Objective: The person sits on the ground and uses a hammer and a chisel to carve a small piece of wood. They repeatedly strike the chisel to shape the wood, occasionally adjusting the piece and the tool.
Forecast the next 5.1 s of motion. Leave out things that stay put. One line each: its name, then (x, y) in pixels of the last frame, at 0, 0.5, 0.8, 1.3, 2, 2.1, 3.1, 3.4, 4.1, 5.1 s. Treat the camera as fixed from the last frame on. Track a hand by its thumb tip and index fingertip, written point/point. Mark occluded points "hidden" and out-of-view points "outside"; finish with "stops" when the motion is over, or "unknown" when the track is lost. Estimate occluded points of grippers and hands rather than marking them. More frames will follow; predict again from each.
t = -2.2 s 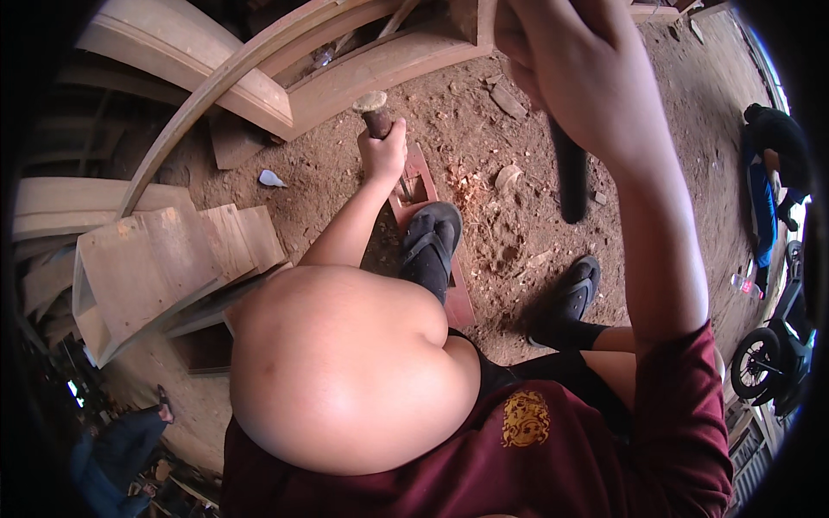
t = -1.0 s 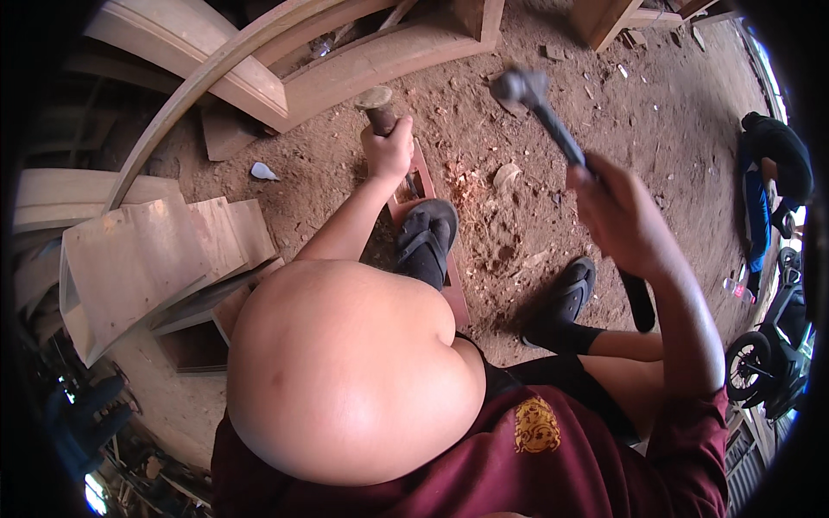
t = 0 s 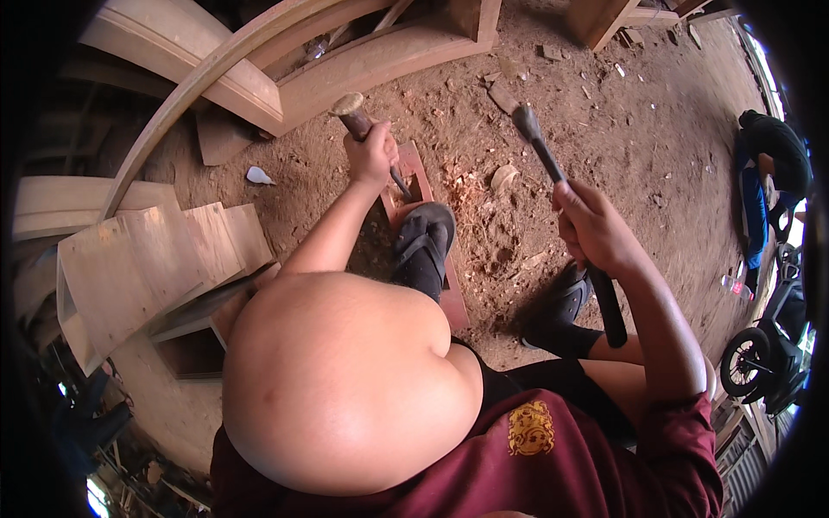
black-handled ball-peen hammer: (574, 211) (460, 135) (545, 158) (494, 58) (622, 277) (649, 295) (656, 299) (641, 273) (529, 167) (539, 164)
wooden-handled chisel: (373, 146) (407, 152) (381, 148) (390, 152) (369, 147) (381, 154) (366, 134) (378, 147) (353, 150) (368, 150)
left hand: (384, 121)/(379, 134) (427, 142)/(421, 150) (401, 129)/(397, 139) (412, 130)/(408, 144) (377, 115)/(370, 137) (387, 124)/(376, 148) (378, 101)/(370, 127) (393, 119)/(385, 140) (370, 124)/(365, 135) (385, 124)/(381, 142)
right hand: (557, 184)/(557, 209) (436, 118)/(456, 117) (516, 127)/(520, 156) (455, 78)/(479, 82) (600, 272)/(603, 283) (633, 281)/(629, 293) (655, 262)/(643, 274) (630, 247)/(622, 260) (500, 146)/(509, 169) (516, 144)/(517, 172)

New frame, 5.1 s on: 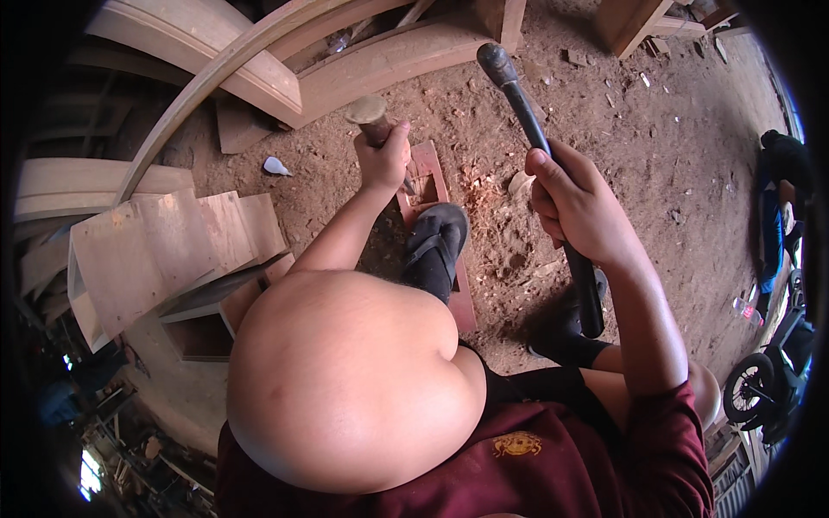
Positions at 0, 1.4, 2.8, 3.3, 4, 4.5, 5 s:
black-handled ball-peen hammer: (554, 175) (506, 136) (556, 166) (617, 227) (698, 314) (682, 294) (679, 295)
wooden-handled chisel: (385, 148) (403, 147) (379, 141) (364, 151) (369, 160) (378, 157) (391, 154)
left hand: (404, 122)/(399, 140) (424, 126)/(419, 142) (392, 113)/(385, 134) (364, 119)/(362, 147) (370, 127)/(370, 151) (387, 127)/(384, 148) (405, 126)/(402, 148)
right hand: (532, 153)/(532, 182) (448, 121)/(474, 123) (536, 147)/(538, 181) (598, 200)/(592, 228) (700, 282)/(686, 294) (685, 265)/(672, 279) (681, 271)/(669, 285)

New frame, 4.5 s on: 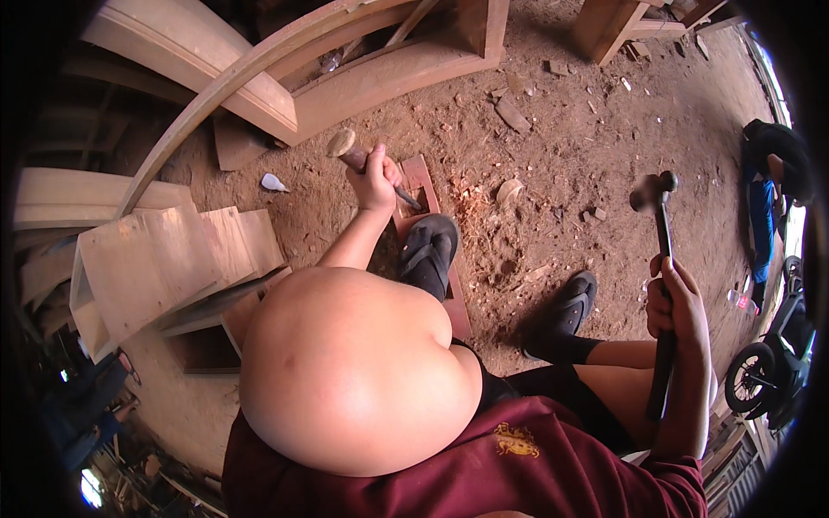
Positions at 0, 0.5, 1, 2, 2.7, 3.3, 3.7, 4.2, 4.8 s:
black-handled ball-peen hammer: (667, 285) (664, 286) (660, 287) (654, 292) (520, 199) (454, 86) (477, 150) (459, 106) (503, 211)
wooden-handled chisel: (372, 172) (384, 169) (382, 164) (397, 174) (408, 190) (398, 188) (404, 175) (410, 168) (414, 177)
left hand: (379, 143)/(377, 163) (396, 142)/(393, 163) (392, 138)/(388, 157) (418, 148)/(415, 168) (434, 163)/(428, 161) (428, 154)/(425, 170) (430, 155)/(427, 171) (435, 152)/(428, 170) (440, 165)/(433, 166)
right hand: (668, 258)/(656, 271) (664, 263)/(653, 277) (659, 261)/(648, 275) (653, 263)/(639, 274) (482, 189)/(500, 189) (430, 146)/(455, 140) (448, 156)/(467, 155) (433, 132)/(452, 134) (461, 200)/(488, 205)

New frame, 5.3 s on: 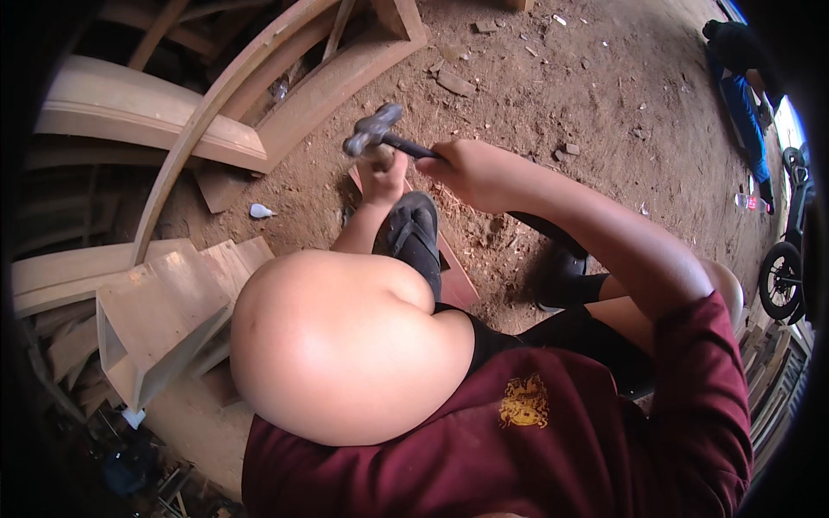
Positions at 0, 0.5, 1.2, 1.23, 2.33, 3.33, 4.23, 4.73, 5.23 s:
black-handled ball-peen hammer: (460, 171) (493, 159) (464, 148) (464, 148) (351, 34) (368, 63) (355, 13) (372, 54) (486, 155)
wooden-handled chisel: (382, 172) (333, 154) (332, 171) (333, 171) (357, 163) (358, 163) (358, 166) (360, 168) (337, 141)
left hand: (398, 144)/(395, 144) (330, 123)/(328, 142) (345, 152)/(340, 159) (346, 153)/(341, 159) (370, 143)/(371, 150) (374, 145)/(374, 155) (374, 146)/(374, 156) (376, 148)/(375, 157) (346, 114)/(342, 130)
right hand: (418, 162)/(444, 172) (461, 137)/(467, 166) (438, 125)/(450, 159) (436, 125)/(450, 159) (305, 89)/(341, 90) (337, 118)/(366, 106) (317, 81)/(356, 99) (349, 104)/(374, 111) (446, 134)/(467, 158)

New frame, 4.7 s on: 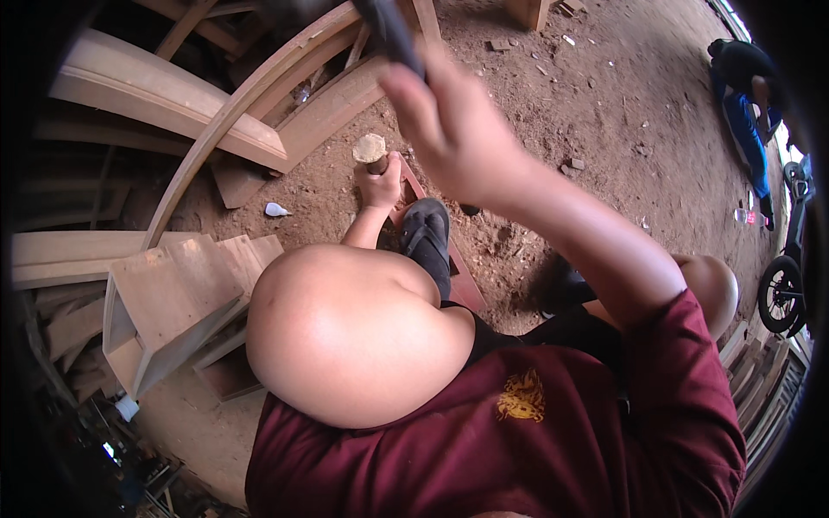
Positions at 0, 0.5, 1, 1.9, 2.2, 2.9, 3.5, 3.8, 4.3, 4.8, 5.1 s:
black-handled ball-peen hammer: (412, 65) (500, 163) (499, 143) (471, 103) (408, 156) (359, 62) (364, 69) (372, 77) (362, 57) (364, 67) (464, 198)
wooden-handled chisel: (378, 172) (357, 146) (347, 168) (375, 162) (370, 164) (367, 171) (368, 173) (368, 176) (369, 178) (369, 180) (368, 173)
left hand: (395, 154)/(393, 163) (367, 120)/(363, 136) (359, 147)/(352, 156) (392, 146)/(391, 161) (391, 147)/(389, 158) (379, 150)/(379, 166) (382, 151)/(382, 162) (383, 156)/(380, 172) (386, 159)/(382, 165) (390, 159)/(385, 155) (379, 149)/(375, 160)
right hand: (391, 106)/(408, 115) (465, 143)/(482, 166) (466, 111)/(478, 143) (438, 79)/(451, 120) (372, 127)/(397, 130) (334, 86)/(360, 82) (361, 126)/(383, 124) (354, 98)/(384, 111) (359, 109)/(385, 122) (368, 127)/(388, 126) (435, 166)/(440, 188)

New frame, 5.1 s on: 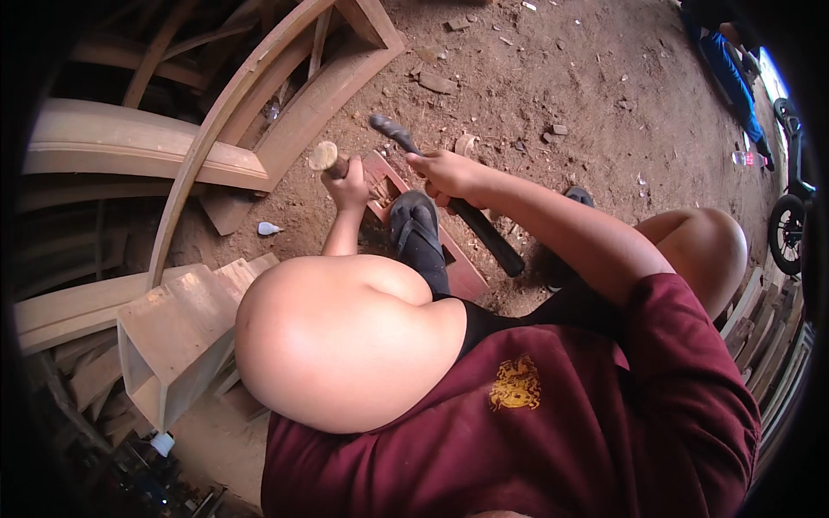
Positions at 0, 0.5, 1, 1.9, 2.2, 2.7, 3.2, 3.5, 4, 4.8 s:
black-handled ball-peen hammer: (443, 185) (458, 184) (456, 170) (440, 167) (440, 168) (360, 111) (364, 104) (436, 146) (451, 138) (434, 149)
wooden-handled chisel: (346, 177) (317, 183) (323, 174) (333, 176) (340, 178) (343, 168) (345, 176) (347, 191) (307, 178) (342, 170)
left hand: (353, 152)/(351, 163) (315, 160)/(316, 173) (331, 155)/(327, 163) (343, 157)/(340, 168) (349, 157)/(347, 169) (354, 142)/(357, 159) (357, 154)/(360, 166) (358, 169)/(358, 182) (308, 160)/(314, 176) (356, 147)/(356, 161)
right hand: (407, 158)/(418, 180) (428, 149)/(434, 178) (423, 128)/(438, 157) (405, 122)/(419, 158) (402, 124)/(419, 158) (337, 123)/(365, 125) (316, 105)/(351, 119) (401, 115)/(421, 146) (410, 105)/(428, 130) (400, 123)/(416, 150)

